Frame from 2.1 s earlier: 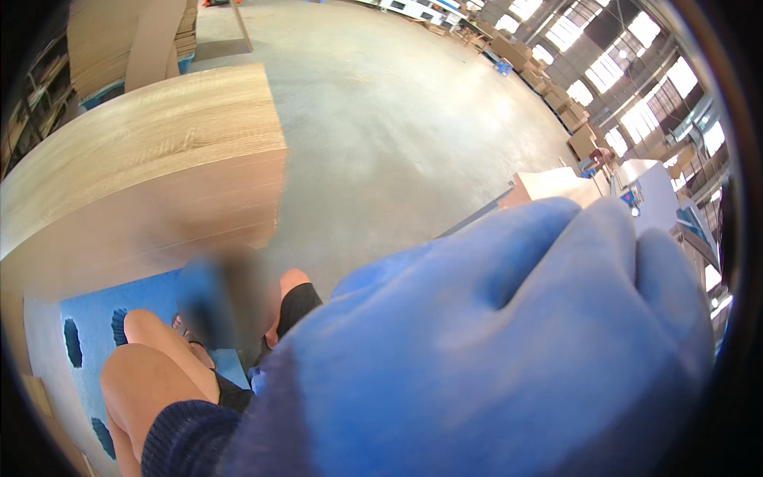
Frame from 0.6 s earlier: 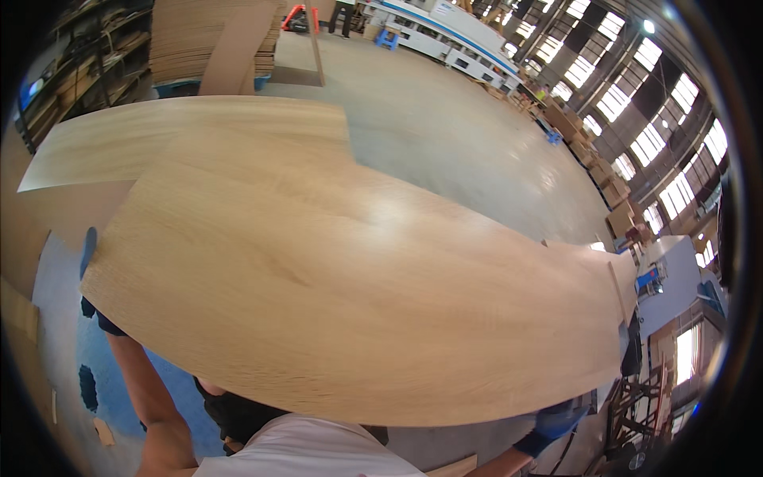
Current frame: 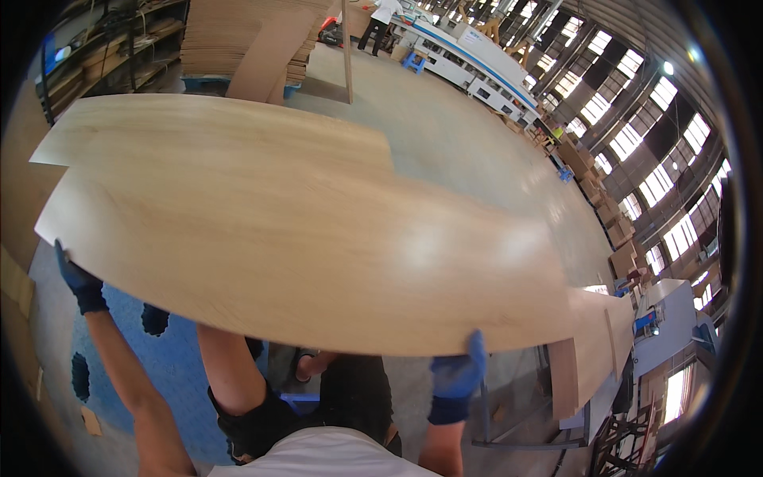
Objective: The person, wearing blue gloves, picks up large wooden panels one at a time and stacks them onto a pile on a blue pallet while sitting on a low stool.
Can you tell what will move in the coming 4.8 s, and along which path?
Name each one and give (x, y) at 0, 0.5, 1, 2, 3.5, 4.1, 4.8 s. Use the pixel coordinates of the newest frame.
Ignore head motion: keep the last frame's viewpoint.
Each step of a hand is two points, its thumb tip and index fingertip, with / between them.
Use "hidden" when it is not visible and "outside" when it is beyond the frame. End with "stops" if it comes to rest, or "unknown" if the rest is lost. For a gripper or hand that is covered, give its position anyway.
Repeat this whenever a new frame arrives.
large light wood-grain panel: (304, 244) (255, 189) (244, 163) (224, 153) (178, 135) (274, 151) (274, 151)
large light wood-grain panel: (622, 336) (622, 336) (622, 336) (622, 336) (622, 336) (622, 336) (519, 335)
left hand: (65, 240)/(76, 223) (119, 207)/(114, 205) (108, 189)/(107, 192) (113, 153)/(115, 174) (120, 160)/(108, 174) (152, 178)/(157, 181) (447, 384)/(455, 377)
right hand: (478, 337)/(466, 325) (391, 282)/(375, 279) (432, 255)/(423, 262) (403, 210)/(395, 222) (409, 210)/(401, 216) (523, 370)/(517, 356) (511, 421)/(501, 398)

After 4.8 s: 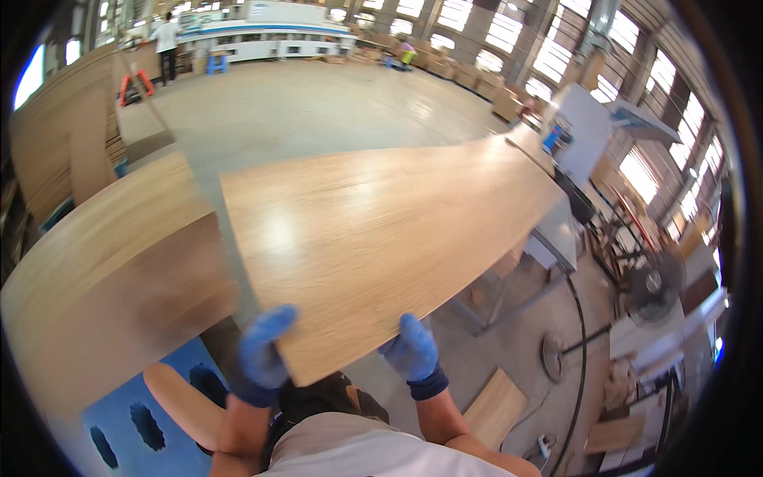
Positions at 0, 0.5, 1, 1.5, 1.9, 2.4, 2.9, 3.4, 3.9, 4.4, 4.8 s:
large light wood-grain panel: (393, 227) (205, 285) (120, 290) (89, 269) (89, 258) (92, 251) (74, 263) (72, 257) (100, 224) stops
large light wood-grain panel: hidden (514, 157) (514, 157) (514, 157) (514, 157) (514, 157) (514, 157) (514, 157) (514, 157) (514, 157) (514, 190)
right hand: (414, 316)/(392, 298) (529, 259)/(517, 245) (251, 261)/(241, 258) (228, 225)/(225, 232) (214, 202)/(218, 213) (210, 198)/(212, 209) (212, 194)/(214, 208) (215, 194)/(218, 207) (301, 226)/(291, 229) (528, 290)/(516, 283) (559, 269)/(540, 264)

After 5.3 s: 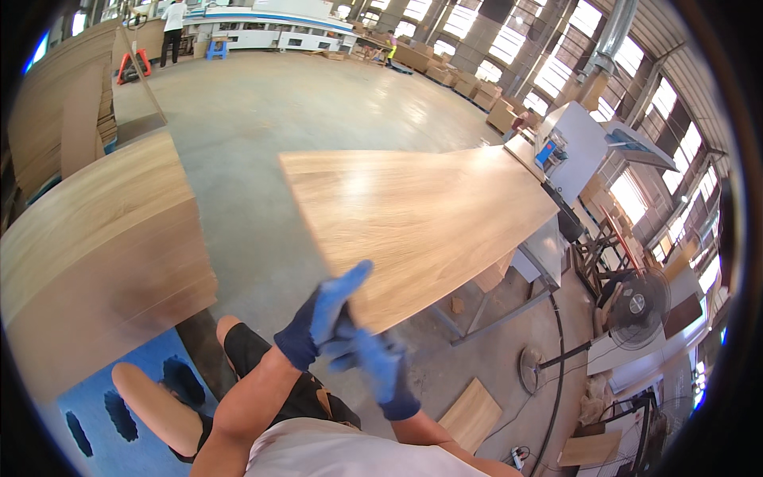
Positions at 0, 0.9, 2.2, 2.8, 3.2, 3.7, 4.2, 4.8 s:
large light wood-grain panel: (429, 215) (175, 292) (65, 245) (48, 235) (60, 230) (80, 227) (82, 198) (82, 198)
right hand: (371, 335)/(356, 328) (460, 276)/(445, 260) (217, 193)/(216, 204) (195, 179)/(200, 193) (190, 183)/(195, 199) (187, 184)/(190, 199) (292, 243)/(284, 242) (511, 294)/(495, 284)

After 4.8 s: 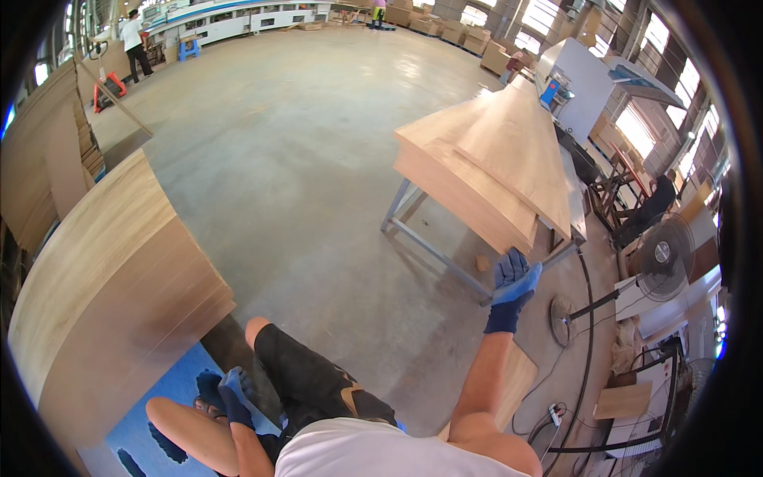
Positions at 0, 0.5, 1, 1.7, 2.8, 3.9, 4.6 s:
large light wood-grain panel: (519, 145) (512, 173) (400, 232) (159, 342) (73, 288) (48, 303) (67, 270)
left hand: (239, 369)/(240, 374) (238, 360)/(246, 357) (265, 372)/(249, 351) unknown
right hand: (539, 263)/(520, 252) (572, 274)/(552, 263) (374, 381)/(340, 385) (537, 263)/(519, 245) (199, 217)/(204, 228) (165, 200)/(176, 213) (191, 212)/(188, 226)

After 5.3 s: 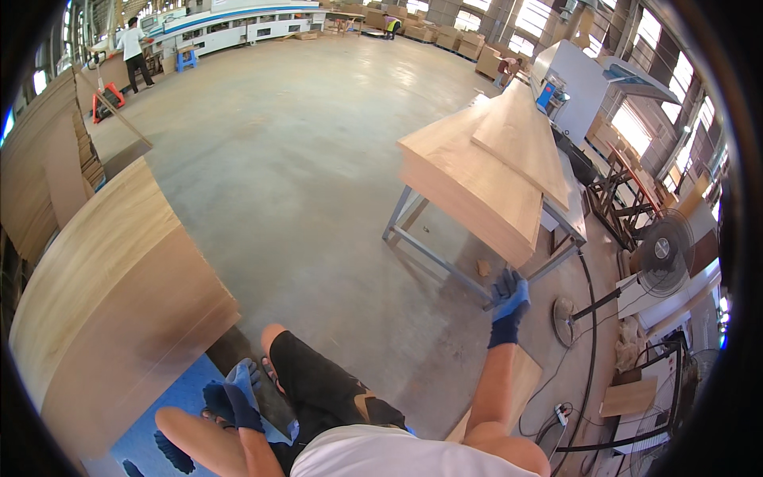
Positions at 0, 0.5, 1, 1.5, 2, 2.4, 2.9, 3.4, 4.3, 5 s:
large light wood-grain panel: (522, 134) (522, 134) (484, 182) (302, 260) (202, 332) (129, 309) (100, 300) (90, 280) (86, 280) (79, 238)
left hand: (242, 364)/(248, 361) (251, 355)/(258, 354) (355, 314)/(371, 310) (124, 399)/(109, 368) unknown
right hand: (525, 277)/(514, 271) (583, 254)/(563, 244) (509, 291)/(496, 287) (542, 283)/(515, 272) (505, 268)/(486, 250) (209, 291)/(201, 294) (229, 229)/(227, 233) (180, 210)/(188, 223) (175, 213)/(177, 230) (442, 277)/(434, 274)

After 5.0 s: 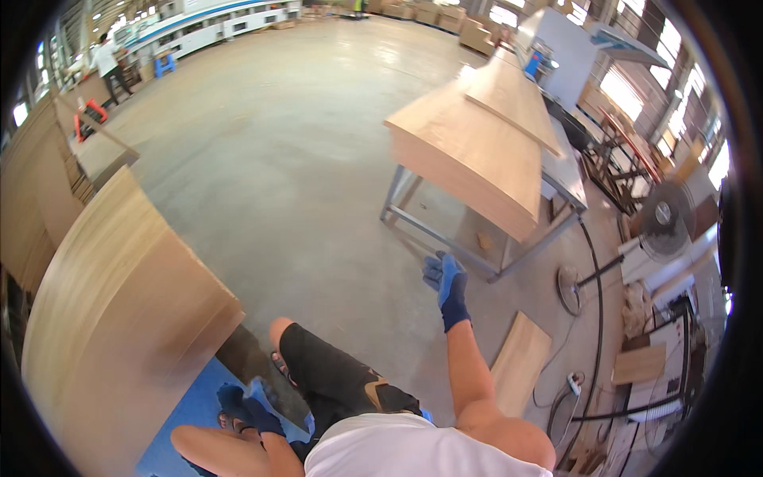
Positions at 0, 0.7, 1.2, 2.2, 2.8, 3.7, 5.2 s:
large light wood-grain panel: (515, 98) (515, 98) (506, 147) (307, 284) (162, 348) (89, 330) (72, 317)
left hand: (253, 379)/(257, 382) (268, 389)/(273, 390) (252, 366)/(253, 360) (116, 445)/(95, 429) unknown
right hand: (444, 256)/(436, 254) (523, 270)/(510, 261) (575, 221)/(562, 213) (575, 237)/(555, 224) (423, 257)/(403, 239) (212, 246)/(218, 231) (162, 215)/(169, 231)

